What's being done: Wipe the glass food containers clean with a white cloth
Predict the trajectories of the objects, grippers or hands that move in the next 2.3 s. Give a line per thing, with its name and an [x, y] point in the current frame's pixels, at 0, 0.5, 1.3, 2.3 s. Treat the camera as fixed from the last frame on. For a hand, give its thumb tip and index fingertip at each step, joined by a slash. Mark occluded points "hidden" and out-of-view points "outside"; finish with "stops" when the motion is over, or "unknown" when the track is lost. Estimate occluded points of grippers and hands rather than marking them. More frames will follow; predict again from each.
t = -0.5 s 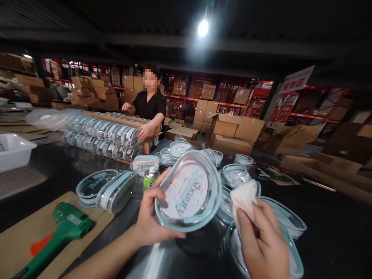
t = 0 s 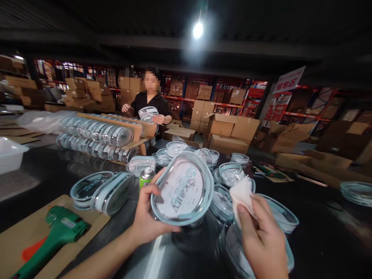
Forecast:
oval clear container with teal rim and printed label: [183, 190] [219, 184] outside [236, 207]
white cloth: [242, 197] [280, 224] outside outside
left hand: [180, 231]/[160, 193] [224, 223]/[202, 194] outside [235, 254]/[209, 206]
right hand: [240, 205]/[236, 200] [289, 251]/[271, 227] outside outside/[356, 273]

